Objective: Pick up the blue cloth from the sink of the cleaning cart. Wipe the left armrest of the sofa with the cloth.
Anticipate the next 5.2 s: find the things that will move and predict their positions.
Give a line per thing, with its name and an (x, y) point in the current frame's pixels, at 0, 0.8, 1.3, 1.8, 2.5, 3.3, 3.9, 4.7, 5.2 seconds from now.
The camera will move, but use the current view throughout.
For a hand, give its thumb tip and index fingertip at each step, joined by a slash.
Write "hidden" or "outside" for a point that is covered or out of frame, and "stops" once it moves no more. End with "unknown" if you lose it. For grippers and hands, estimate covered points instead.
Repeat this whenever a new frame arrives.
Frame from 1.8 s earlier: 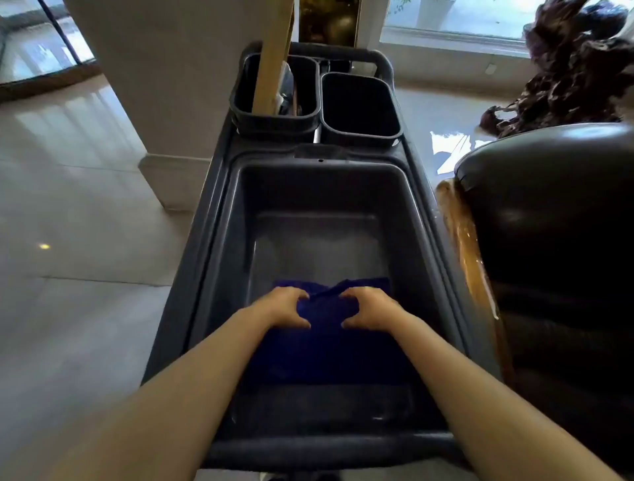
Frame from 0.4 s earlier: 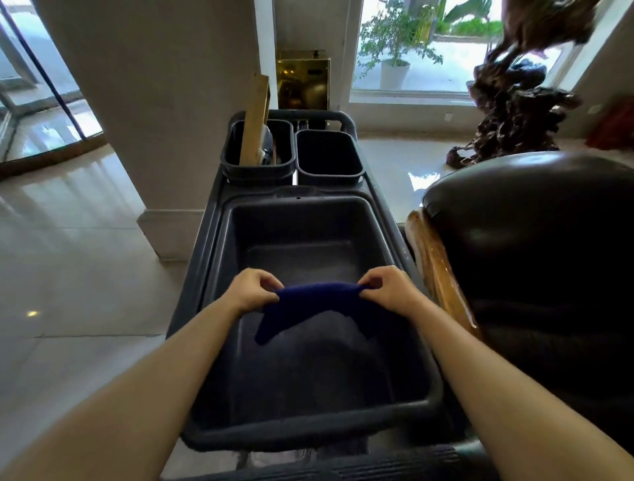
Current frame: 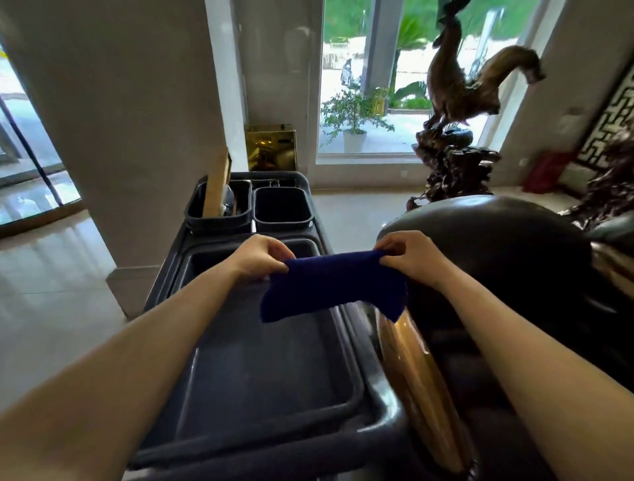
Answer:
blue cloth: (333, 282) (529, 366) (448, 368) (430, 356) (410, 322) (396, 291) (398, 292) (556, 259) outside
left hand: (284, 271)/(294, 265) (472, 351)/(489, 347) (417, 367)/(421, 362) (404, 340)/(395, 323) (403, 324)/(397, 308) (395, 302)/(388, 285) (391, 299)/(389, 291) (529, 255)/(537, 246) outside
right hand: (382, 260)/(372, 253) (563, 347)/(559, 340) (472, 363)/(468, 357) (445, 341)/(447, 326) (408, 320)/(410, 304) (395, 299)/(394, 283) (404, 293)/(401, 293) (562, 257)/(550, 248) outside

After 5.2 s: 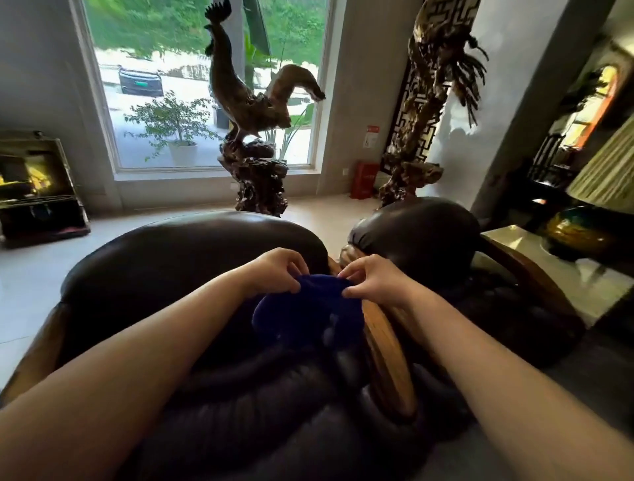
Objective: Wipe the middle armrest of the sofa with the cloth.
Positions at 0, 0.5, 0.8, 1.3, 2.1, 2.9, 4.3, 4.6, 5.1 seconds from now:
blue cloth: (311, 308) (415, 277) (411, 249) (396, 268) (384, 320) (366, 297) (408, 282) (432, 282) (428, 292)
left hand: (293, 287)/(308, 279) (396, 261)/(403, 257) (392, 243)/(399, 239) (380, 270)/(384, 265) (376, 319)/(365, 307) (365, 310)/(359, 296) (398, 283)/(397, 280) (420, 285)/(420, 279) (422, 299)/(418, 290)
right hand: (342, 295)/(333, 282) (433, 270)/(426, 262) (423, 246)/(415, 241) (400, 267)/(393, 263) (377, 317)/(379, 301) (369, 304)/(367, 290) (407, 282)/(401, 278) (434, 282)/(426, 277) (433, 295)/(424, 289)

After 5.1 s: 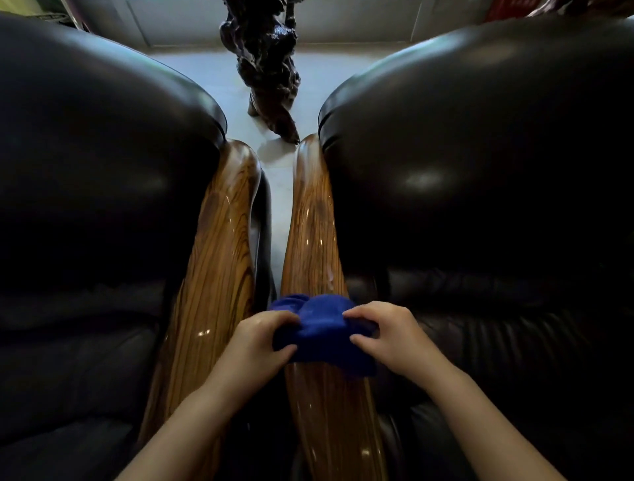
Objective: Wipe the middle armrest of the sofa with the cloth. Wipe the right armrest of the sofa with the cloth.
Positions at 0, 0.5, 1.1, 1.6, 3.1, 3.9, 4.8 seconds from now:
blue cloth: (323, 330) (322, 327) (316, 277) (315, 210) hidden outside outside
left hand: (294, 343)/(304, 311) (314, 327)/(300, 293) (315, 296)/(307, 262) (317, 221)/(309, 191) unknown
right hand: (351, 335)/(341, 307) (329, 326)/(347, 298) (323, 292)/(332, 261) (321, 216)/(325, 191) unknown

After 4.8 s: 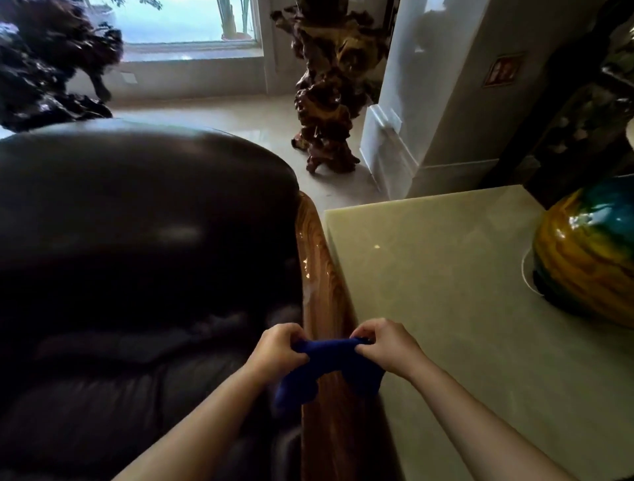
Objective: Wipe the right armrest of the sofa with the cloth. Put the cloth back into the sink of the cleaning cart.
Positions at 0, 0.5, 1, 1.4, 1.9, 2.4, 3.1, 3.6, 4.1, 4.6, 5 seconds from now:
blue cloth: (329, 359) (325, 331) (317, 304) (320, 289) (313, 281) (314, 273) (311, 263) (311, 279) (190, 193) hidden hidden
left hand: (305, 357)/(309, 345) (297, 302)/(283, 278) (305, 287)/(287, 271) (316, 303)/(316, 280) (307, 289)/(304, 267) (315, 280)/(310, 256) (310, 268)/(307, 245) (301, 266)/(307, 257) (153, 162)/(163, 154) unknown
right hand: (355, 346)/(348, 340) (347, 299)/(360, 276) (319, 292)/(333, 270) (325, 295)/(321, 275) (316, 285)/(314, 266) (316, 277)/(315, 254) (311, 267)/(313, 246) (319, 266)/(314, 259) (208, 161)/(199, 147) unknown

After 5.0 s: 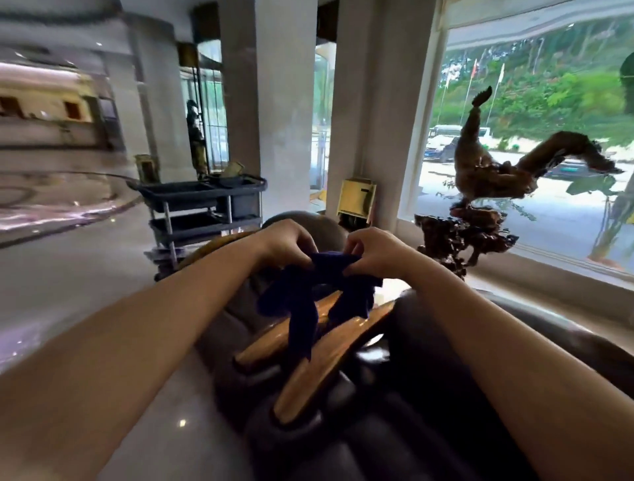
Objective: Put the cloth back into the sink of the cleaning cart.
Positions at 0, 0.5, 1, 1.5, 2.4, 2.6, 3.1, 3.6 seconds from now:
blue cloth: (319, 280) (209, 259) (156, 229) (117, 203) (102, 177) (106, 169) (130, 163) (160, 177)
left hand: (312, 268)/(320, 263) (203, 249)/(209, 245) (151, 218)/(155, 215) (111, 196)/(116, 193) (98, 173)/(101, 172) (102, 164)/(106, 164) (128, 159)/(131, 159) (159, 175)/(161, 176)
right hand: (343, 274)/(343, 261) (227, 250)/(227, 243) (171, 220)/(170, 216) (129, 199)/(129, 195) (111, 175)/(110, 172) (113, 166)/(113, 164) (135, 161)/(136, 159) (163, 177)/(165, 176)

